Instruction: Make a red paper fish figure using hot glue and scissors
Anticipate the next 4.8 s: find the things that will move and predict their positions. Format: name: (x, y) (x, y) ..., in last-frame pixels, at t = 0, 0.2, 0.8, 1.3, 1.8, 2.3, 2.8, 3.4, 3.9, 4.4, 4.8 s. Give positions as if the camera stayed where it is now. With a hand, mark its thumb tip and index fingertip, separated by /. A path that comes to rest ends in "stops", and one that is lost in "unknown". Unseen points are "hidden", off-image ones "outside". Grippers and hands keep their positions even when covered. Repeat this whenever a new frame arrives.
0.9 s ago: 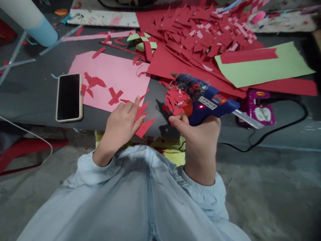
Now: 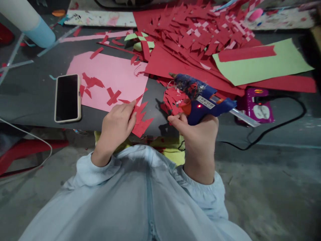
blue hot glue gun: (203, 99) (201, 99) (199, 100) (199, 97) (192, 95) (183, 98) (270, 85) (263, 95) (242, 97) (193, 98) (188, 97)
spiky red paper cutout: (139, 119) (139, 119) (136, 119) (143, 115) (147, 121) (150, 128) (144, 128) (118, 110) (113, 101) (143, 117) (147, 119)
left hand: (135, 113)/(136, 102) (131, 113)/(132, 102) (134, 115)/(132, 101) (135, 113)/(132, 104) (145, 126)/(145, 110) (145, 131)/(149, 114) (138, 131)/(139, 115) (116, 115)/(108, 101) (111, 106)/(104, 100) (145, 123)/(138, 112) (150, 125)/(138, 122)
right hand: (169, 115)/(182, 122) (169, 115)/(183, 122) (168, 116)/(184, 126) (166, 113)/(178, 120) (152, 115)/(166, 119) (152, 118)/(167, 127) (193, 105)/(226, 108) (202, 109)/(225, 109) (185, 113)/(201, 116) (152, 116)/(168, 128) (153, 117)/(167, 130)

